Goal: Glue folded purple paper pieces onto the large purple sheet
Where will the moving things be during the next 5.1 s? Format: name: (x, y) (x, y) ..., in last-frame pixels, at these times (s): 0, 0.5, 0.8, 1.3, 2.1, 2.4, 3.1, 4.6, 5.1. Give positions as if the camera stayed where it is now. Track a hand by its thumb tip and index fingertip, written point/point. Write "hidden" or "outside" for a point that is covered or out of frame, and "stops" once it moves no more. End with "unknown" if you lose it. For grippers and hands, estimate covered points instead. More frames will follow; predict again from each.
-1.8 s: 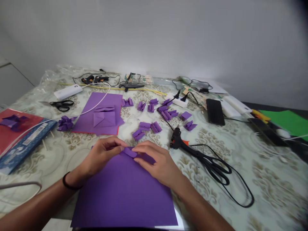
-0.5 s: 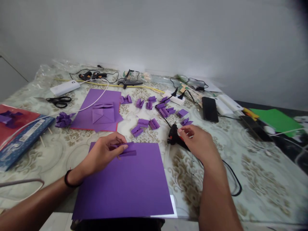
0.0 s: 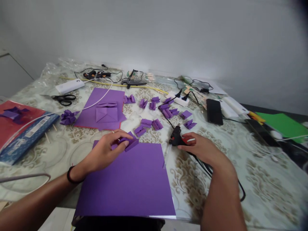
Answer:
black hot glue gun: (178, 138) (181, 133) (182, 142) (152, 155) (153, 155) (154, 154) (158, 151) (180, 134) (171, 140)
folded purple paper piece: (129, 142) (125, 138) (128, 142) (128, 152) (127, 152) (127, 152) (126, 150) (128, 146) (132, 151)
left hand: (127, 141)/(133, 140) (130, 145)/(131, 137) (133, 150)/(134, 140) (133, 159)/(140, 146) (133, 158)/(139, 146) (133, 158)/(138, 146) (132, 157)/(137, 145) (130, 152)/(134, 141) (135, 162)/(140, 147)
right hand: (179, 145)/(181, 139) (184, 143)/(180, 138) (174, 149)/(171, 149) (146, 159)/(154, 163) (145, 158)/(154, 163) (146, 157)/(156, 163) (150, 154)/(160, 160) (173, 140)/(179, 140) (150, 158)/(148, 142)

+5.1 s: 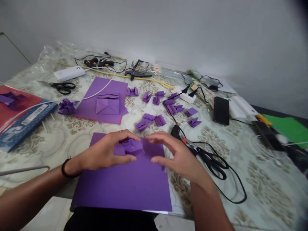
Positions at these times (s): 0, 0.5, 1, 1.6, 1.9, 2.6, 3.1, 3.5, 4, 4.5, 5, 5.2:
left hand: (135, 158)/(141, 142) (137, 161)/(144, 141) (133, 143)/(136, 146) (134, 152)/(136, 145) (135, 152)/(136, 147) (134, 149)/(136, 152) (134, 149)/(137, 150) (134, 149)/(136, 152) (132, 143)/(136, 144) (134, 145)/(136, 139) (135, 151)/(139, 136) (130, 146)/(139, 137)
right hand: (151, 155)/(150, 138) (139, 156)/(140, 145) (143, 153)/(147, 140) (142, 154)/(146, 154) (143, 153)/(146, 148) (138, 149)/(137, 152) (138, 149)/(136, 151) (140, 148)/(137, 152) (142, 148)/(138, 147) (137, 152)/(137, 139) (138, 148)/(138, 135) (143, 146)/(140, 140)

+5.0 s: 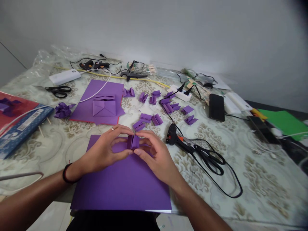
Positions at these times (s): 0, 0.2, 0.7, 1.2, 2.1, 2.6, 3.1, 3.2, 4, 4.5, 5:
black hot glue gun: (174, 136) (174, 136) (174, 136) (174, 136) (200, 132) (152, 155) (150, 155) (149, 154) (154, 152) (153, 152) (147, 153)
folded purple paper piece: (133, 142) (132, 142) (133, 144) (127, 147) (126, 142) (126, 144) (127, 144) (127, 144) (125, 143) stops
left hand: (132, 151)/(136, 136) (126, 147)/(135, 137) (129, 142)/(134, 140) (130, 144)/(129, 146) (129, 147)/(133, 140) (129, 149)/(135, 140) (130, 150)/(136, 141) (130, 150)/(136, 141) (127, 146)/(133, 137) (125, 144)/(133, 136) (125, 143)/(132, 135)
right hand: (134, 149)/(135, 135) (139, 146)/(136, 140) (138, 147)/(135, 138) (160, 136)/(156, 135) (185, 135)/(183, 137) (143, 154)/(151, 161) (142, 154)/(152, 163) (142, 154)/(151, 162) (147, 151)/(156, 160) (148, 150)/(159, 159) (148, 153)/(153, 157)

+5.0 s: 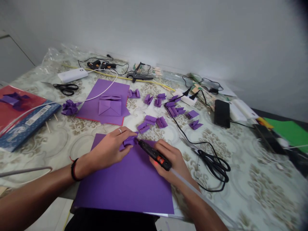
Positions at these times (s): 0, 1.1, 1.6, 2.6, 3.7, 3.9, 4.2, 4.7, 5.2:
black hot glue gun: (155, 155) (186, 140) stops
folded purple paper piece: (129, 141) (136, 143) (141, 151) (144, 157) (139, 152) (140, 152) (140, 153) (140, 154) (140, 149)
left hand: (130, 143)/(137, 136) (135, 150)/(141, 140) (138, 157)/(142, 147) (142, 159)/(146, 158) (137, 149)/(135, 153) (137, 148)/(135, 153) (138, 150)/(135, 154) (140, 153)/(139, 154) (139, 148)/(138, 149)
right hand: (152, 155)/(159, 159) (173, 143)/(172, 134) (146, 160)/(145, 146) (149, 155)/(147, 156) (142, 148)/(143, 152) (142, 146)/(145, 154) (143, 148)/(145, 156) (144, 149)/(147, 157) (142, 148)/(142, 151)

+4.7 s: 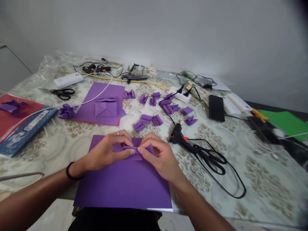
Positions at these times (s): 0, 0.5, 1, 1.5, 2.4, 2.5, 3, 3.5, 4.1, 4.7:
folded purple paper piece: (135, 151) (135, 147) (132, 144) (134, 143) (132, 147) (132, 148) (132, 145) (128, 141) (131, 142) (134, 142)
left hand: (135, 150)/(134, 152) (134, 146)/(134, 147) (132, 144)/(131, 146) (131, 143)/(132, 144) (130, 145)/(132, 149) (130, 145)/(131, 148) (129, 143)/(128, 148) (122, 134)/(122, 137) (127, 137)/(125, 141) (131, 144)/(129, 136)
right hand: (138, 147)/(141, 154) (137, 145)/(137, 148) (136, 145)/(136, 146) (138, 143)/(137, 145) (140, 148)/(137, 152) (140, 150)/(138, 153) (137, 149)/(132, 149) (136, 149)/(132, 150) (137, 145)/(135, 146) (137, 143)/(140, 134)

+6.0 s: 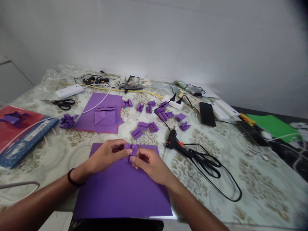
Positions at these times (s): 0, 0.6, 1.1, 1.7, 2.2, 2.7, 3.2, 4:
folded purple paper piece: (131, 152) (129, 154) (131, 153) (129, 147) hidden hidden hidden (122, 124)
folded purple paper piece: (127, 103) (127, 103) (127, 103) (127, 103) (127, 103) (127, 103) (124, 104) (113, 130)
left hand: (132, 151)/(129, 157) (131, 151)/(127, 156) (131, 150)/(128, 158) (128, 145)/(128, 148) (119, 137)/(123, 140) (110, 125)/(114, 129) (115, 130)/(117, 134) (120, 133)/(117, 124)
right hand: (129, 156)/(135, 164) (131, 154)/(135, 163) (135, 151)/(138, 159) (134, 144)/(138, 151) (133, 108)/(136, 111) (127, 104)/(129, 102) (125, 105)/(128, 102) (124, 127)/(126, 129)

